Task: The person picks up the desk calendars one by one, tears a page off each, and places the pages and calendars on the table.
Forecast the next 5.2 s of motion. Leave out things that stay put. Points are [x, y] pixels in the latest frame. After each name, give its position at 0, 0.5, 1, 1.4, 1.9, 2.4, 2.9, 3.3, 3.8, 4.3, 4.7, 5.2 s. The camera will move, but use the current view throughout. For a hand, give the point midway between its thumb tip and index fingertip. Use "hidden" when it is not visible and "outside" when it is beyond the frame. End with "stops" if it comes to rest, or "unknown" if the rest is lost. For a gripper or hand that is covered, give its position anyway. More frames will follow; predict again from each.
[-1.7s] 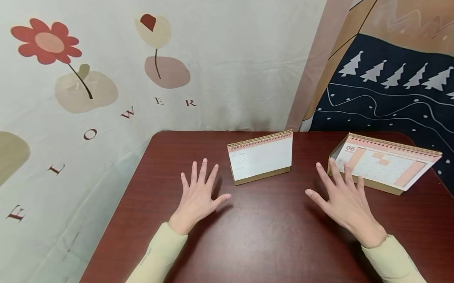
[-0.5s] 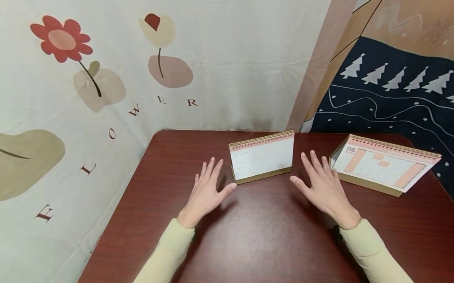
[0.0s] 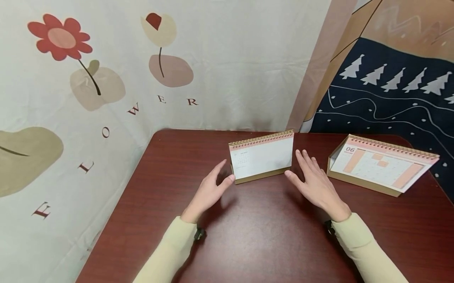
desk calendar with white memo page: [262, 157] [262, 157] [261, 157] [264, 157] [269, 159] [273, 158] [276, 158] stops
white calendar page with pink perforated edge: [262, 156] [262, 156] [262, 156] [265, 155] [269, 156] [274, 156] [276, 156] stops
left hand: [224, 167] [224, 169] [227, 171] [230, 172] [234, 174] [236, 172] [238, 171] [239, 170] [242, 174] stops

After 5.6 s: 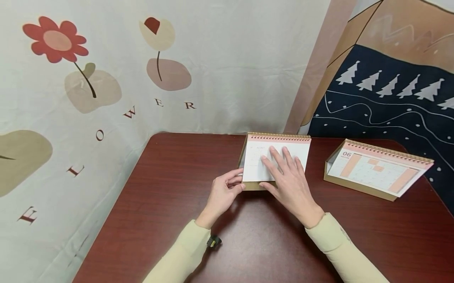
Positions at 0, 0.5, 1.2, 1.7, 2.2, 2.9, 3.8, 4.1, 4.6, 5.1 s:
right hand: [256, 172] [256, 172] [257, 175] [258, 177] [259, 178] [264, 177] [273, 173] [278, 170] [285, 164] [291, 156]

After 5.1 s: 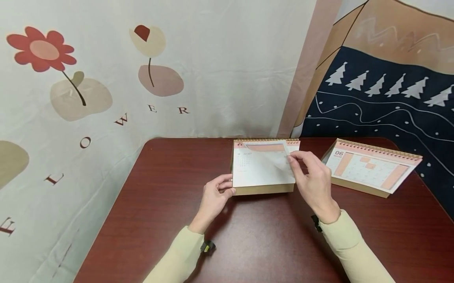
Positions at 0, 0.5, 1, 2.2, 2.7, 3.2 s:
white calendar page with pink perforated edge: [274, 153] [278, 152] [281, 150] [288, 146] [286, 143] [283, 142]
right hand: [284, 157] [294, 146] [298, 141] [303, 127] [301, 126] [298, 128]

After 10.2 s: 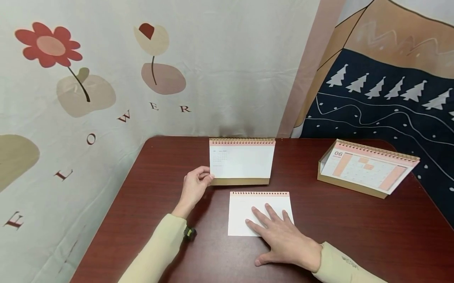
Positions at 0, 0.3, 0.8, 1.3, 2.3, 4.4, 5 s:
desk calendar with white memo page: [241, 162] [241, 161] [238, 160] [229, 160] [223, 162] stops
desk calendar with pink 06 month grid: [367, 168] [367, 168] [367, 168] [367, 168] [367, 168] [359, 168] [334, 168]
left hand: [207, 174] [207, 173] [204, 173] [196, 173] [191, 175] [233, 180] [261, 178]

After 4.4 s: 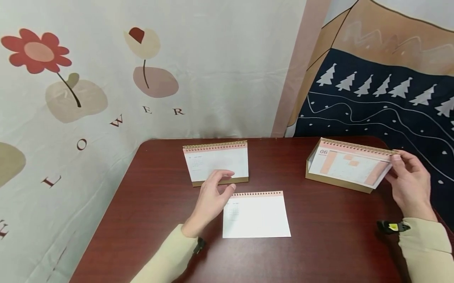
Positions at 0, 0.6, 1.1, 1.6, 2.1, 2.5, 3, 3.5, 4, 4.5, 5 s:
desk calendar with pink 06 month grid: [351, 165] [326, 166] [320, 166] [320, 166] [320, 166] [318, 163] [318, 163] [315, 162] [313, 161] [310, 160] [308, 160]
left hand: [228, 180] [255, 178] [271, 172] [278, 173] [280, 175] [277, 169] [278, 168] [277, 170] [276, 171] [274, 171] [272, 170]
right hand: [389, 153] [360, 151] [353, 150] [353, 151] [352, 149] [351, 148] [353, 148] [350, 145] [354, 143] [336, 147] [298, 164]

